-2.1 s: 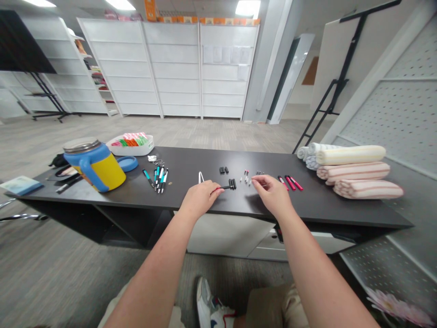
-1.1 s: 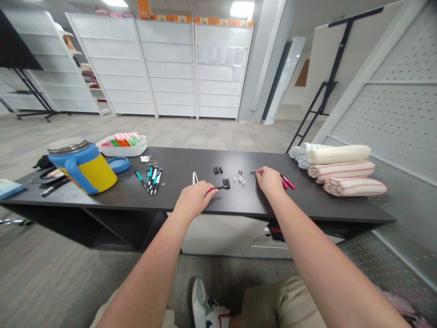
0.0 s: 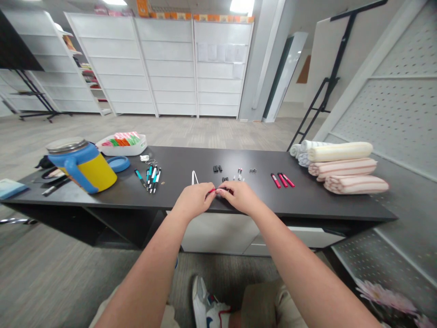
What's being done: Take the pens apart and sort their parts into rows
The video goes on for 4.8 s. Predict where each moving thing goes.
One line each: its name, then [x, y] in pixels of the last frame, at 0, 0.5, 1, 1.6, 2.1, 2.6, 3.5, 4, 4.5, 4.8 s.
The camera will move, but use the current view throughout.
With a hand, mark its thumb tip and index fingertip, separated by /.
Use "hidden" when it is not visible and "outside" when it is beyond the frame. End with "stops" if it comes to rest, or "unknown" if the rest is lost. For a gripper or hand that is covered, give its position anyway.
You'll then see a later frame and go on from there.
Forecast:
red pen barrel: [211, 192] [212, 193] [211, 192] hidden hidden hidden hidden hidden hidden [224, 191]
black pen grip: [220, 190] [218, 189] [217, 188] [220, 185] [221, 185] [230, 172] [222, 170] stops
left hand: [215, 193]/[212, 195] [218, 192]/[209, 196] [220, 190]/[205, 196] [220, 189]/[212, 192] [222, 189]/[210, 193] [219, 187]/[211, 192] [220, 188]/[212, 193] [220, 188]/[212, 192] [223, 194]/[219, 192] [224, 196]/[222, 194]
right hand: [218, 191]/[217, 193] [220, 190]/[218, 192] [222, 187]/[219, 187] [222, 186]/[219, 186] [224, 184]/[222, 185] [234, 175]/[233, 173] [225, 172]/[223, 169] [224, 169]/[221, 168] [228, 186]/[232, 197] [228, 187]/[230, 197]

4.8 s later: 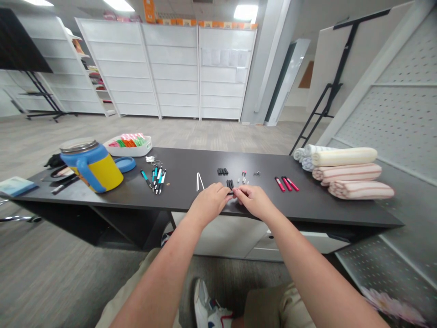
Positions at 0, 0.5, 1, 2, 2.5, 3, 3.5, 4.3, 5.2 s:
black pen tube: hidden [231, 191] [231, 193] [230, 193] [235, 187] [243, 180] [235, 187] [231, 185] [230, 184]
white ink refill: hidden hidden hidden hidden [226, 189] [224, 182] [198, 165] stops
left hand: [230, 198]/[227, 196] [228, 196]/[223, 195] [228, 196]/[223, 196] [228, 196]/[224, 195] [225, 193]/[225, 191] [219, 187]/[220, 189] [199, 173]/[202, 175] stops
right hand: [234, 189]/[235, 200] [232, 194]/[231, 193] [233, 193]/[232, 198] [232, 192]/[232, 196] [235, 191]/[233, 190] [247, 182]/[246, 180] [235, 190]/[238, 190] [228, 188]/[231, 191] [225, 192]/[222, 192]

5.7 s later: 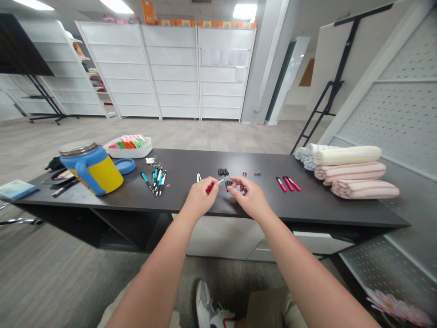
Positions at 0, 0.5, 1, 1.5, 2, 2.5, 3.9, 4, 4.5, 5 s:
red pen barrel: [209, 190] [209, 189] [206, 188] [203, 188] [200, 187] [203, 191] [188, 190] [187, 190] [221, 186] [242, 196]
white ink refill: [218, 182] [221, 181] [203, 168] [202, 170] [211, 174] [234, 177] [202, 183] stops
left hand: [217, 185]/[219, 188] [217, 187]/[218, 190] [202, 176]/[204, 179] [201, 178]/[204, 181] [209, 180]/[211, 184] [216, 185]/[217, 188] [190, 178]/[192, 182] [190, 176]/[193, 177] [217, 176]/[219, 176] [242, 202]/[242, 201]
right hand: [229, 188]/[228, 181] [236, 183]/[236, 185] [217, 190]/[217, 191] [224, 191]/[220, 191] [222, 184]/[219, 186] [246, 173]/[240, 174] [203, 175]/[202, 177] [205, 173]/[203, 173] [223, 194]/[223, 200] [247, 192]/[246, 192]

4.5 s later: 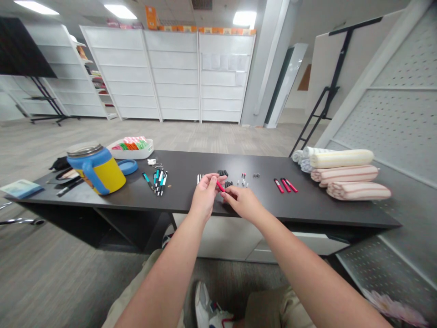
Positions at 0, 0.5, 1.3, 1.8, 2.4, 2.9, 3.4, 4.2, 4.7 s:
red pen barrel: [221, 187] [241, 196] [259, 182] [246, 194] [248, 196] [250, 195] [260, 191] [259, 195] [258, 196]
left hand: [217, 176]/[218, 177] [241, 202]/[241, 201] [236, 201]/[235, 199] [234, 196]/[235, 197] [236, 197]/[236, 199] [239, 200]/[238, 202] [242, 198]/[241, 199] [251, 212]/[248, 204] [254, 206]/[250, 195]
right hand: [222, 194]/[222, 199] [246, 192]/[245, 192] [255, 182]/[251, 181] [240, 194]/[239, 193] [240, 198]/[240, 196] [241, 196]/[241, 197] [251, 188]/[252, 191] [252, 194]/[255, 198] [253, 195]/[251, 197]

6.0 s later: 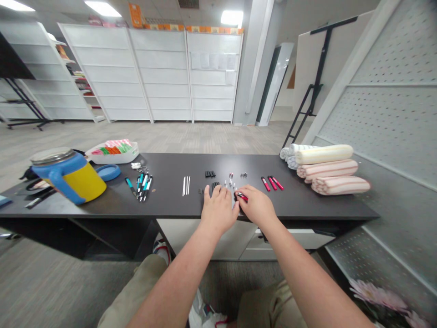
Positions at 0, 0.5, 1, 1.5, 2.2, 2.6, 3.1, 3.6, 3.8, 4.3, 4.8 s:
red pen barrel: [242, 196] [242, 195] [241, 195] [241, 194] [244, 193] [257, 191] [285, 182] stops
left hand: [238, 203]/[233, 192] [236, 200]/[230, 188] [235, 200]/[230, 188] [236, 200]/[229, 187] [237, 201]/[230, 186] [238, 201]/[229, 185] [240, 202]/[228, 185] [240, 203]/[230, 187] [235, 206]/[226, 189] [217, 205]/[216, 191] [203, 204]/[203, 193]
right hand: [239, 196]/[235, 195] [239, 195]/[234, 193] [237, 194]/[233, 190] [238, 195]/[232, 189] [238, 193]/[237, 191] [254, 193]/[255, 191] [285, 180]/[286, 182] stops

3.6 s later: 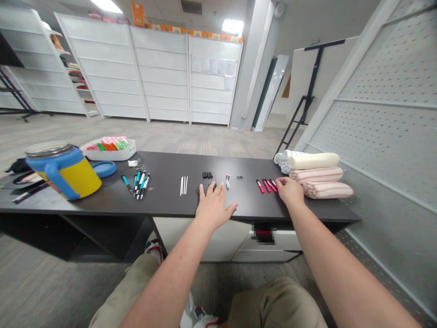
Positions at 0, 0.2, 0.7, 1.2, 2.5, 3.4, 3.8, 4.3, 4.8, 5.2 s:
left hand: [236, 203]/[227, 187] [232, 205]/[223, 190] [215, 204]/[214, 190] [202, 202]/[202, 192] [202, 204]/[204, 195] stops
right hand: [278, 182]/[277, 182] [277, 180]/[277, 183] [279, 181]/[280, 184] [278, 181]/[280, 183] [276, 182]/[278, 183] [273, 182]/[273, 183] [270, 182]/[270, 183] [269, 183]/[267, 183] [270, 180]/[268, 180] [275, 176]/[271, 179]

